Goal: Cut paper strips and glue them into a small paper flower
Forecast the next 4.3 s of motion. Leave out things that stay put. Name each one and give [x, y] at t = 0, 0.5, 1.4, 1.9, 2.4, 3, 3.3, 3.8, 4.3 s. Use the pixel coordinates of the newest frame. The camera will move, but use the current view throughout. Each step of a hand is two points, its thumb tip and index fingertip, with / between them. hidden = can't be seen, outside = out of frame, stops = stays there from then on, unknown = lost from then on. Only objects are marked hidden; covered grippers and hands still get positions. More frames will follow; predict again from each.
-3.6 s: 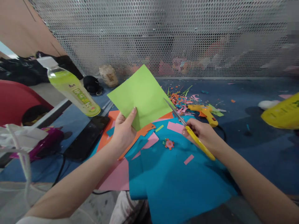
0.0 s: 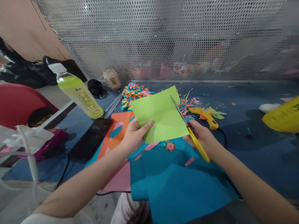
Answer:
yellow-handled scissors: [187, 126] [188, 126] [188, 127] [182, 135] [184, 133] [186, 130] [185, 129] [186, 128] [192, 122]
light green paper sheet: [159, 115] [162, 118] [162, 122] [152, 136] [145, 141] [137, 147] stops
long light green paper strip: hidden hidden hidden hidden hidden [163, 132] [163, 132] [163, 129] [162, 120]
left hand: [153, 121]/[152, 115] [154, 123]/[154, 117] [155, 127]/[155, 121] [145, 138]/[147, 132] unknown
right hand: [181, 135]/[186, 132] [179, 147]/[185, 131] [181, 142]/[187, 135] [176, 153]/[185, 141] [179, 149]/[185, 141] [181, 141]/[186, 137] [179, 141]/[186, 137] [179, 139]/[187, 135] [181, 130]/[187, 128]

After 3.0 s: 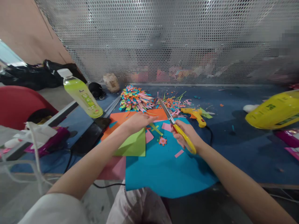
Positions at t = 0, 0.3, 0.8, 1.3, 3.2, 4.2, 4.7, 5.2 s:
yellow-handled scissors: [175, 125] [174, 125] [175, 124] [180, 119] [186, 120] [173, 131] stops
long light green paper strip: [156, 129] [156, 129] [157, 126] [156, 117] [159, 122] [151, 111] stops
left hand: [148, 121]/[158, 120] [148, 124]/[156, 120] [159, 135]/[165, 124] [155, 129]/[163, 126] [157, 120]/[155, 121] [148, 112]/[147, 113] stops
right hand: [170, 134]/[175, 132] [168, 134]/[175, 132] [169, 133]/[177, 130] [170, 125]/[176, 125] [174, 125]/[177, 122] [166, 138]/[167, 133] stops

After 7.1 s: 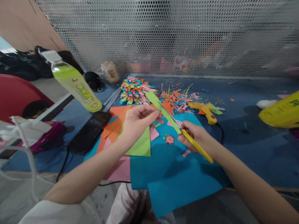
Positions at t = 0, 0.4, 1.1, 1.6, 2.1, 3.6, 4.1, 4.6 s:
yellow-handled scissors: [183, 131] [182, 131] [182, 131] [182, 132] [183, 132] [189, 124] [190, 126] [188, 128]
long light green paper strip: [164, 112] [163, 113] [165, 114] [167, 116] [170, 120] [166, 116] [163, 116] [155, 112]
left hand: [162, 112]/[159, 114] [159, 108]/[157, 113] [163, 112]/[161, 119] [166, 115]/[164, 122] [169, 119]/[169, 126] [167, 120]/[164, 122] [166, 119]/[166, 122] [162, 116]/[160, 115]
right hand: [175, 139]/[182, 135] [173, 138]/[181, 135] [173, 138]/[180, 134] [172, 139]/[180, 134] [172, 139]/[179, 134] [175, 130]/[184, 121] [179, 133]/[187, 123] [182, 136]/[187, 131]

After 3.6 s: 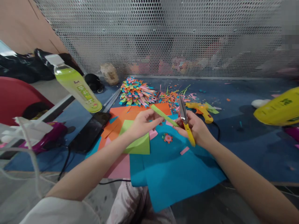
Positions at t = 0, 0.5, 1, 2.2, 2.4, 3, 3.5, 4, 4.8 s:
yellow-handled scissors: [186, 123] [187, 124] [185, 126] [183, 129] [183, 129] [185, 126] [184, 128] [186, 125] [186, 125]
long light green paper strip: [164, 115] [161, 116] [154, 112] [153, 113] [153, 113] [146, 106] [149, 105] [150, 99] [162, 104]
left hand: [165, 119]/[162, 121] [164, 118]/[164, 121] [159, 115]/[158, 115] [157, 117]/[156, 118] [158, 117]/[156, 118] [151, 109]/[151, 110] [153, 107]/[151, 112] [153, 109]/[149, 109] [157, 113]/[155, 117]
right hand: [173, 129]/[181, 120] [176, 131]/[184, 122] [180, 135]/[184, 130] [176, 135]/[185, 131] [176, 134]/[185, 132] [178, 132]/[185, 130] [179, 134]/[184, 132] [181, 131]/[188, 126] [180, 131]/[186, 128]

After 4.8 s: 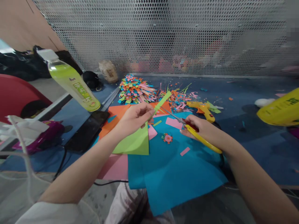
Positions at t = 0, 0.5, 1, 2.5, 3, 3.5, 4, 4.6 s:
yellow-handled scissors: [186, 125] [186, 126] [185, 127] [183, 128] [183, 127] [185, 122] [184, 122] [182, 131]
long light green paper strip: [161, 103] [165, 111] [167, 109] [166, 110] [163, 109] hidden hidden hidden
left hand: [156, 112]/[154, 116] [159, 116]/[157, 120] [160, 117]/[157, 121] [162, 117]/[154, 101] [161, 118]/[154, 104] [160, 116]/[155, 106] [172, 124]/[164, 114] [169, 132]/[171, 133]
right hand: [181, 132]/[186, 128] [178, 131]/[187, 129] [178, 131]/[186, 129] [176, 133]/[184, 131] [176, 132]/[187, 131] [178, 127]/[185, 125] [170, 130]/[178, 121] [174, 136]/[177, 126]

